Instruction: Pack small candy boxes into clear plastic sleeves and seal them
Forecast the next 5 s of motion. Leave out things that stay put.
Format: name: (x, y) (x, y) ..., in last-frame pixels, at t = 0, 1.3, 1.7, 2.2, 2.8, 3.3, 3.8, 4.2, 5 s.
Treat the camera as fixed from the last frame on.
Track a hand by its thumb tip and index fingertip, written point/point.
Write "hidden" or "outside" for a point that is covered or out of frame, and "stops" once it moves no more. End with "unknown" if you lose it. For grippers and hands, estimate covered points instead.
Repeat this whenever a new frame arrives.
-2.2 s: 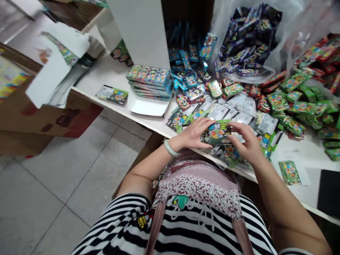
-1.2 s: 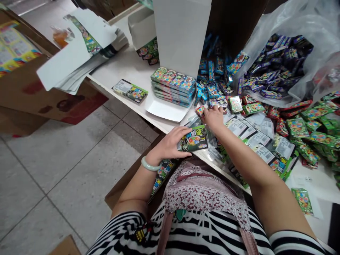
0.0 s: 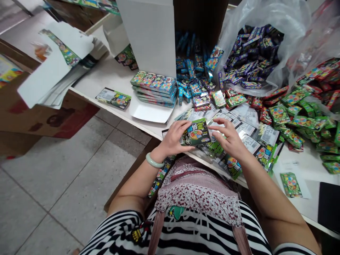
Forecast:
clear sleeve with black and green card: (195, 133) (188, 131) (191, 135) (200, 140) (196, 135) (175, 128) (181, 128) (200, 134) (204, 134)
purple candy box: hidden (227, 125) (227, 127) (221, 140) (206, 135) hidden hidden hidden hidden
blue candy box: hidden hidden hidden hidden (192, 88) (192, 85) (214, 106) (225, 124) (219, 129)
left hand: (195, 149)/(194, 122) (187, 144)/(184, 120) (189, 150)/(190, 126) (196, 154)/(200, 127) (195, 150)/(193, 123) (179, 142)/(171, 117) (182, 142)/(176, 118) (198, 150)/(198, 124) (202, 151)/(200, 126)
right hand: (210, 133)/(206, 132) (226, 132)/(224, 125) (230, 136)/(223, 119) (222, 148)/(210, 131) (208, 134)/(203, 127) (193, 91)/(198, 87) (215, 114)/(220, 95) (222, 133)/(230, 110) (219, 134)/(217, 123)

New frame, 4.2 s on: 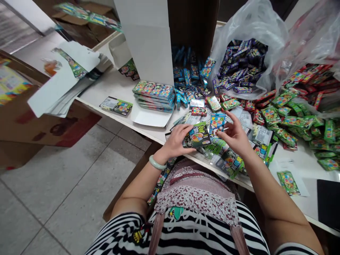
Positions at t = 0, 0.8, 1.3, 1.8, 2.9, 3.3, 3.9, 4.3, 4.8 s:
clear sleeve with black and green card: (197, 135) (201, 135) (208, 155) (209, 165) (211, 162) (208, 162) (210, 164) (215, 161) (219, 163)
blue candy box: (217, 124) (212, 128) (211, 128) hidden hidden hidden hidden hidden hidden
left hand: (196, 151)/(194, 125) (199, 151)/(196, 127) (203, 140)/(196, 124) (209, 156)/(208, 143) (210, 144)/(208, 143) (209, 146)/(204, 147) (207, 150)/(208, 139) (204, 143)/(204, 140) (207, 143)/(206, 140)
right hand: (217, 133)/(223, 113) (214, 135)/(212, 125) (217, 137)/(223, 123) (215, 152)/(212, 148) (217, 147)/(221, 146) (214, 148)/(217, 150) (220, 150)/(218, 148) (264, 153)/(262, 147) (297, 159)/(299, 163)

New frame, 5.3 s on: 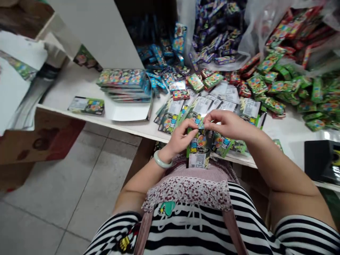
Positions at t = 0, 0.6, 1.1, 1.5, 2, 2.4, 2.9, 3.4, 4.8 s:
clear sleeve with black and green card: (199, 147) (203, 145) (153, 76) (129, 77) (121, 75) stops
clear sleeve with black and green card: hidden hidden (193, 118) (193, 118) (199, 122) (202, 119) (203, 124) (202, 120) (208, 140)
left hand: (199, 130)/(197, 130) (195, 130)/(190, 124) (120, 98)/(111, 82) (131, 88)/(128, 73) (202, 130)/(194, 109) (193, 111)/(194, 105) (192, 114)/(200, 111) (193, 121)/(198, 111) (197, 129)/(197, 112)
right hand: (200, 128)/(207, 130) (191, 128)/(198, 126) (205, 112)/(207, 112) (207, 132)/(209, 131) (198, 111)/(202, 100) (210, 98)/(215, 99) (213, 117)/(212, 110) (205, 115)/(202, 117) (217, 130)/(227, 110)

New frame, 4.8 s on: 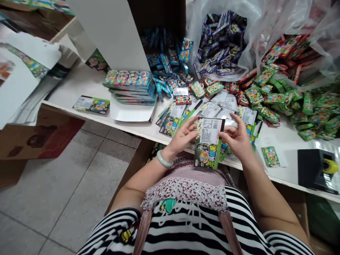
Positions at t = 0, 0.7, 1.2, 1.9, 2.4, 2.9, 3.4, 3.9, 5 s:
clear sleeve with black and green card: (208, 143) (207, 153) (204, 153) (204, 153) (199, 133) (204, 137) (212, 149) stops
green candy box: (270, 157) (270, 157) (270, 157) (270, 157) (270, 157) (271, 154) (266, 157) (272, 157) (279, 161)
white sticker sheet: (271, 150) (271, 150) (271, 150) (271, 150) (271, 148) (271, 147) (272, 151) (284, 149) (285, 151)
left hand: (199, 132)/(199, 117) (202, 131)/(202, 128) (205, 131)/(202, 130) (203, 135)/(201, 135) (198, 113)/(194, 112) (207, 115)/(205, 114) (268, 141)/(267, 136) (274, 136)/(275, 130) (274, 137)/(273, 137)
right hand: (217, 134)/(227, 117) (222, 135)/(224, 127) (214, 133)/(216, 131) (217, 137)/(216, 137) (250, 142)/(247, 137) (266, 158)/(275, 151) (263, 162)/(264, 155) (266, 162)/(268, 157) (289, 158)/(287, 157)

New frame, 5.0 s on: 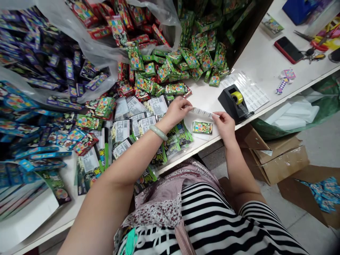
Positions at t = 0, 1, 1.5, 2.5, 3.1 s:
right hand: (212, 115)/(213, 114) (212, 109)/(215, 108) (214, 108)/(216, 113) (206, 111)/(209, 111) (208, 110)/(210, 112)

